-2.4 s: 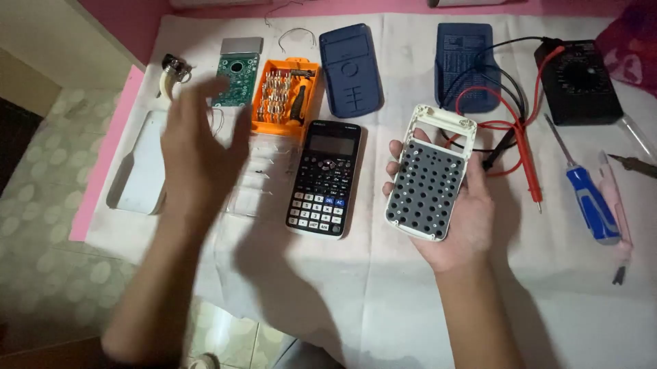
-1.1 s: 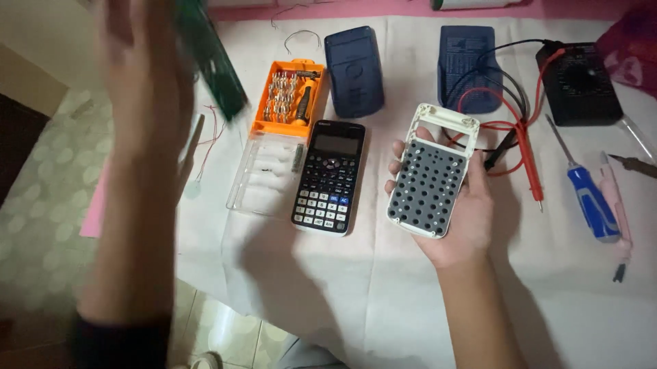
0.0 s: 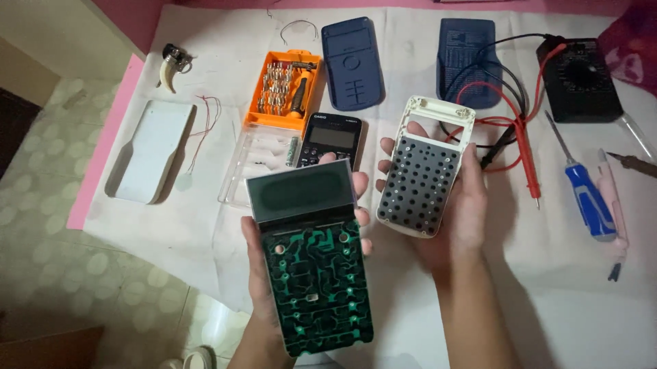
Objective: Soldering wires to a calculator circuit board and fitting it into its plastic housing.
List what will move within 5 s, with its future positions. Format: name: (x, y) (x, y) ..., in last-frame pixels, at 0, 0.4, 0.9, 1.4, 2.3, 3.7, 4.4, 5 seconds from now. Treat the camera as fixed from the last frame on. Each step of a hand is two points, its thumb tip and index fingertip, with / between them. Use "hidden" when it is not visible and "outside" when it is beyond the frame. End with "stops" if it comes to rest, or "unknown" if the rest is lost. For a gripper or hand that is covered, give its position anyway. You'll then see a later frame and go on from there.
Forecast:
green circuit board with LCD: (313, 261) (323, 262) (328, 249) (421, 151) (443, 154) (425, 176) stops
white calculator front housing with keypad: (425, 168) (424, 166) (428, 168) (445, 175) (455, 145) (424, 172) stops
left hand: (244, 221)/(329, 160) (256, 222)/(339, 160) (265, 215)/(329, 144) (458, 136)/(378, 72) (470, 136)/(415, 79) (443, 193)/(443, 109) (399, 126)/(451, 102) (416, 128)/(460, 114)
right hand: (468, 144)/(410, 127) (466, 144)/(410, 128) (472, 143)/(412, 125) (470, 144)/(419, 123) (469, 148)/(445, 147) (484, 146)/(421, 126) (486, 147)/(414, 138) (484, 147)/(423, 133)

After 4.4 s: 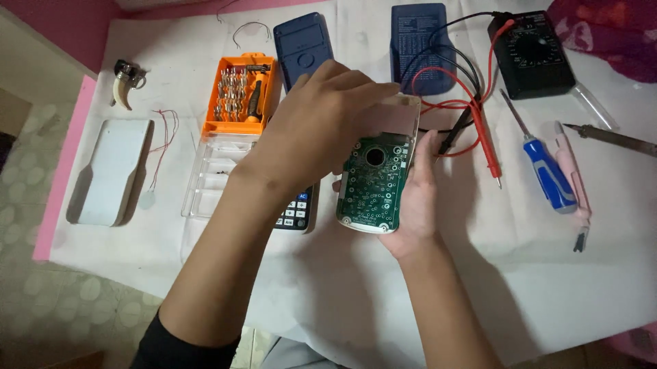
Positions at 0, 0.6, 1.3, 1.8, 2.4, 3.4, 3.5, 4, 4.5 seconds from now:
green circuit board with LCD: (376, 166) (374, 165) (386, 176) (380, 171) (380, 169) (378, 171) (379, 173) (381, 171) (385, 174)
left hand: (348, 117)/(395, 88) (364, 118)/(405, 99) (388, 152)/(391, 131) (372, 114)/(354, 83) (370, 115)/(351, 80) (389, 140)/(390, 106) (400, 147)/(390, 107) (390, 241)/(411, 163) (373, 235)/(407, 202)
right hand: (434, 130)/(365, 128) (432, 130)/(374, 122) (431, 130)/(377, 114) (423, 130)/(359, 125) (420, 127)/(359, 130) (438, 128)/(372, 125) (436, 129)/(371, 113) (442, 133)/(372, 117) (421, 137)/(377, 126)

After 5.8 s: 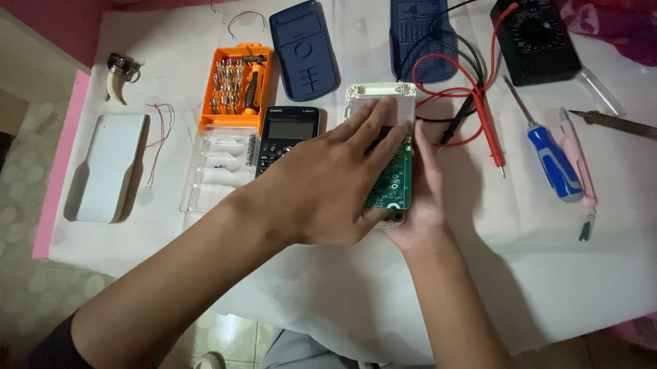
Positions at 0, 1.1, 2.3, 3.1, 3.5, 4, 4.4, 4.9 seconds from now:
left hand: (392, 211)/(406, 122) (368, 183)/(405, 129) (414, 228)/(405, 135) (408, 234)/(402, 134) (411, 229)/(399, 135) (386, 208)/(396, 199) (385, 216)/(400, 196) (379, 214)/(385, 200)
right hand: (415, 124)/(382, 103) (419, 124)/(381, 108) (416, 122)/(376, 110) (414, 123)/(379, 107) (414, 121)/(372, 102) (424, 122)/(355, 121) (423, 116)/(342, 131) (422, 115)/(343, 128)

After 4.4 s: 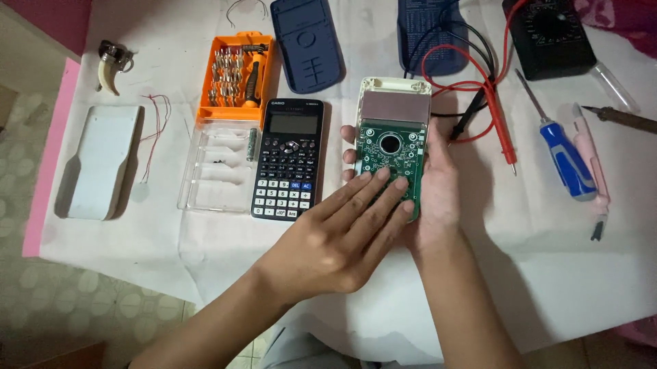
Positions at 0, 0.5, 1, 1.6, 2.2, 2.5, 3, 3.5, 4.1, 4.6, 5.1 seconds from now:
green circuit board with LCD: (390, 154) (391, 153) (392, 154) (392, 154) (392, 154) (376, 162) (358, 173) (360, 173) (344, 182) (351, 185) (370, 184)
white calculator front housing with keypad: (391, 149) (391, 148) (392, 149) (393, 150) (393, 149) (378, 156) (360, 168) (363, 167) (348, 176) (356, 177) (374, 178)
left hand: (395, 228)/(411, 205) (388, 225)/(394, 210) (393, 223)/(397, 214) (383, 211)/(403, 193) (379, 210)/(402, 191) (367, 217)/(388, 198) (345, 233)/(367, 211) (345, 231)/(365, 211) (320, 256)/(344, 226) (325, 258)/(351, 232) (344, 257)/(367, 233)
right hand: (434, 118)/(346, 133) (432, 117)/(348, 129) (436, 119)/(361, 124) (435, 118)/(366, 118) (435, 119)/(367, 113) (424, 123)/(342, 123) (362, 149)/(364, 140) (364, 147)/(365, 131) (346, 152)/(352, 123) (364, 130)/(365, 109) (370, 120)/(378, 108)

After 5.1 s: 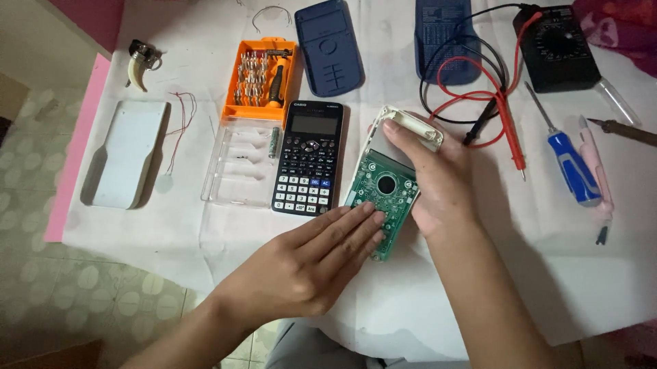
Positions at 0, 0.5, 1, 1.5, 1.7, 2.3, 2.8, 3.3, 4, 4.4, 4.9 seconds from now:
green circuit board with LCD: (386, 187) (386, 177) (386, 173) (389, 175) (388, 174) (390, 169) (390, 169) (381, 167) stops
white calculator front housing with keypad: (388, 181) (388, 174) (389, 170) (392, 173) (391, 172) (393, 167) (391, 166) stops
left hand: (361, 255)/(384, 232) (364, 240)/(385, 220) (367, 237)/(386, 214) (369, 235)/(390, 215) (369, 232)/(390, 212) (373, 221)/(391, 206) (367, 222)/(388, 205) (366, 225)/(382, 209) (380, 220)/(394, 204) stops
right hand: (387, 126)/(395, 116) (384, 120)/(391, 107) (384, 116)/(404, 98) (387, 131)/(395, 99) (384, 143)/(392, 102) (386, 141)/(394, 95) (386, 145)/(397, 95) (376, 139)/(385, 98) stops

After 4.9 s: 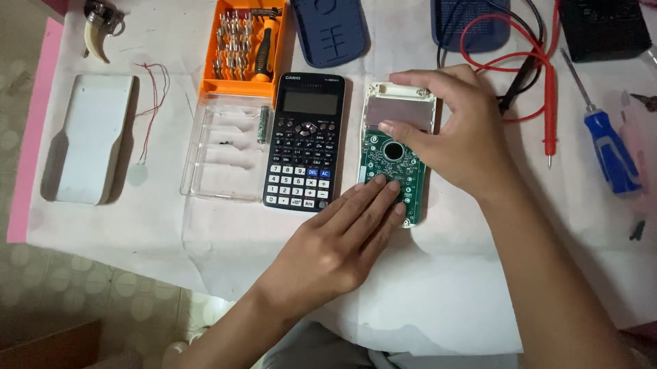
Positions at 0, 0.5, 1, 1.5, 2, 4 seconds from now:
left hand: (387, 223)/(404, 204) (389, 225)/(405, 206) (390, 223)/(404, 204) (389, 225)/(401, 208) (391, 232)/(402, 209) (347, 347)/(382, 338)
right hand: (386, 127)/(393, 79) (381, 128)/(388, 103) (382, 126)/(385, 108) (380, 127)/(383, 109) (382, 126)/(386, 110) (469, 81)/(459, 67)

